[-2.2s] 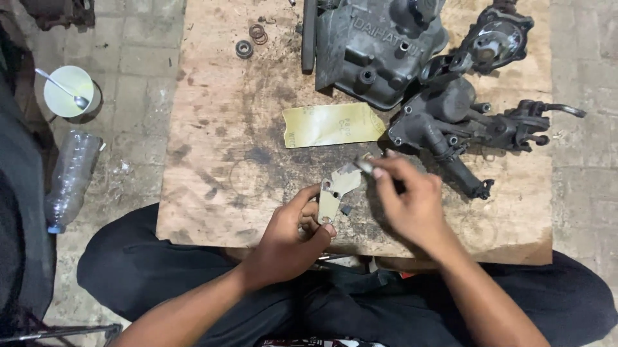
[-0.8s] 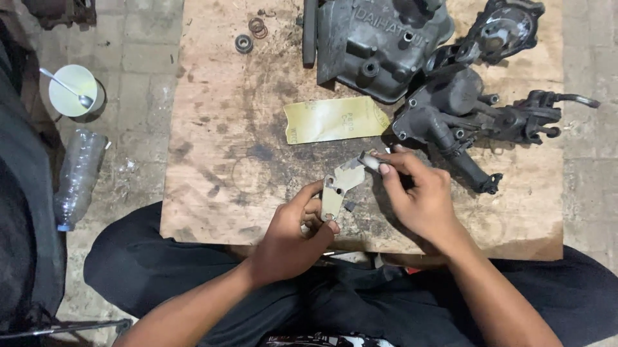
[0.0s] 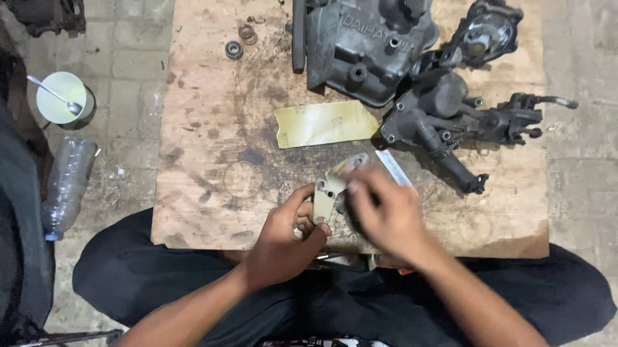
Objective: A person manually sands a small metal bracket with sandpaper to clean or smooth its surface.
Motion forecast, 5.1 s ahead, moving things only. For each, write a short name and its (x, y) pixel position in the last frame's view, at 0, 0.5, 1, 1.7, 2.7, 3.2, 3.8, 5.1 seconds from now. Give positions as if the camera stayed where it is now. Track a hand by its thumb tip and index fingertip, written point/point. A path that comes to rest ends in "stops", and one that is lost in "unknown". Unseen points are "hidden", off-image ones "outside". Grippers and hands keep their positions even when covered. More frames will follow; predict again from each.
small folded piece of yellow sandpaper: (345, 173) (333, 182) (347, 163) (357, 162) (356, 164) (342, 175) (357, 163) (324, 201)
right hand: (353, 184)/(344, 177) (346, 191)/(336, 180) (357, 175)/(350, 167) (371, 172)/(363, 168) (366, 180)/(361, 181) (354, 187)/(348, 189) (370, 173)/(364, 170) (343, 223)/(332, 211)

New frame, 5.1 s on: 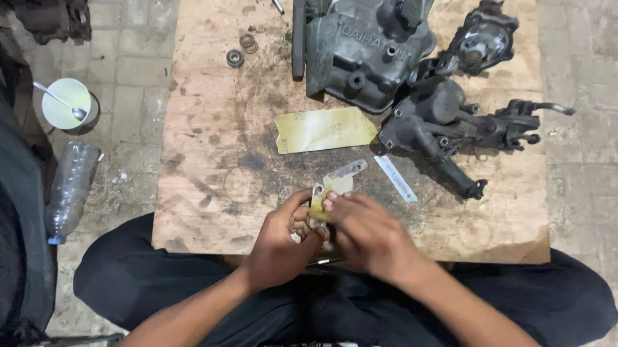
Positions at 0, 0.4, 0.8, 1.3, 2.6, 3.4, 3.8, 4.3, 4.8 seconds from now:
small folded piece of yellow sandpaper: (322, 205) (323, 204) (339, 181) (340, 184) (345, 179) (353, 172) (348, 175) (326, 203) (347, 169)
right hand: (341, 227)/(330, 216) (348, 212)/(336, 202) (357, 202)/(348, 190) (359, 194)/(347, 191) (361, 191)/(353, 186) (367, 189)/(361, 183) (365, 184)/(360, 187) (342, 226)/(334, 212) (370, 198)/(355, 170)

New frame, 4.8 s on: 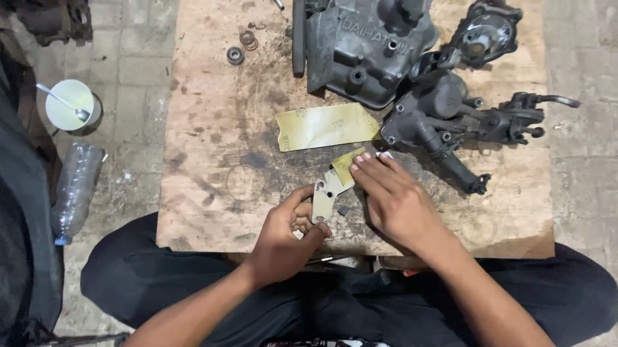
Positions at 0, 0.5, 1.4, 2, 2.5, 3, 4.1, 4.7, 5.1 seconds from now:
small folded piece of yellow sandpaper: (348, 166) (330, 181) (346, 160) (330, 184) (345, 175) (349, 170) (336, 178) (340, 177) (347, 170)
right hand: (371, 194)/(356, 167) (355, 207)/(332, 188) (367, 192)/(356, 161) (351, 231)/(331, 194) (359, 204)/(348, 176) (360, 198)/(350, 168) (357, 189)/(342, 179) (365, 184)/(347, 177) (366, 175)/(353, 168)

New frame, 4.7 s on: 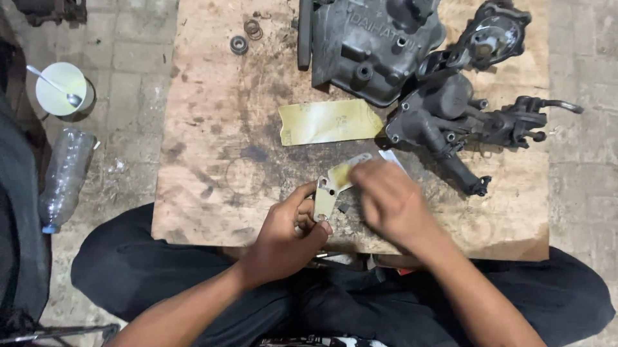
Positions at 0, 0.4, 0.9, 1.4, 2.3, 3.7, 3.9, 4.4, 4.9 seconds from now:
small folded piece of yellow sandpaper: (344, 173) (351, 166) (340, 177) (329, 194) (347, 168) (349, 160) (331, 181) (349, 160) (324, 193)
left hand: (325, 228)/(324, 187) (325, 230)/(327, 189) (325, 230)/(329, 189) (325, 229)/(327, 187) (326, 232)/(325, 187) (322, 224)/(319, 182) (324, 222)/(324, 179) (325, 222)/(322, 180) (325, 229)/(340, 200)
right hand: (369, 181)/(352, 174) (370, 172)/(358, 165) (359, 182)/(347, 179) (364, 196)/(341, 191) (372, 176)/(355, 174) (367, 174)/(354, 168) (357, 194)/(334, 185) (368, 173)/(355, 168) (348, 203)/(332, 190)

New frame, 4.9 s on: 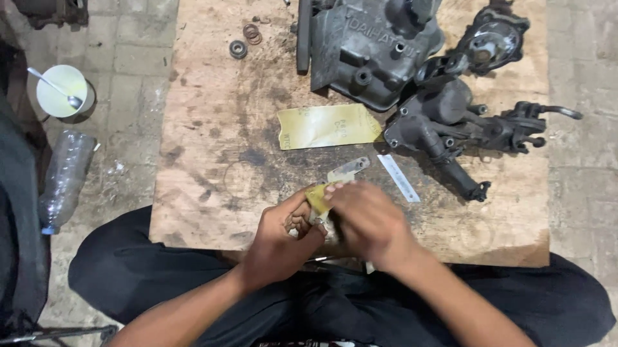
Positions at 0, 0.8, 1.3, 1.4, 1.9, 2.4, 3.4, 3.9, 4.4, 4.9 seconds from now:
small folded piece of yellow sandpaper: (320, 199) (351, 247) (350, 250) (352, 247) (353, 242) (351, 253) (349, 248) (359, 229) (332, 183) (332, 183)
left hand: (321, 235)/(336, 205) (321, 233)/(322, 193) (321, 235)/(322, 190) (321, 235)/(323, 191) (321, 234)/(322, 189) (320, 233)/(321, 190) (318, 233)/(319, 190) (319, 231)/(320, 189) (320, 231)/(329, 187) (324, 222)/(332, 179)
right hand: (344, 208)/(328, 195) (362, 248)/(335, 176) (360, 247)/(334, 177) (360, 253)/(328, 185) (367, 240)/(342, 174) (358, 254)/(330, 187) (363, 252)/(330, 189) (371, 226)/(343, 189) (355, 197)/(343, 182) (365, 190)/(344, 182)

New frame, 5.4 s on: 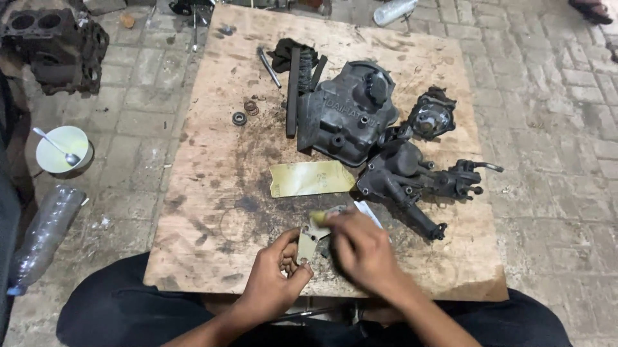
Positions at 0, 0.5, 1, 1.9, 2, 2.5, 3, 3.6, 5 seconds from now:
small folded piece of yellow sandpaper: (320, 218) (309, 235) (339, 215) (308, 240) (329, 221) (320, 228) (318, 232) (316, 228) (319, 221)
left hand: (304, 269)/(304, 230) (306, 269)/(315, 238) (310, 269)/(313, 231) (306, 272)/(309, 229) (307, 271)/(306, 228) (307, 272)/(312, 230) (306, 274)/(308, 232) (305, 275)/(306, 233) (303, 278)/(301, 239)
right hand: (340, 228)/(323, 221) (331, 243)/(319, 234) (353, 224)/(346, 210) (330, 245)/(320, 239) (343, 228)/(332, 221) (337, 236)/(325, 229) (339, 241)/(325, 232) (334, 237)/(324, 232) (317, 264)/(321, 212)

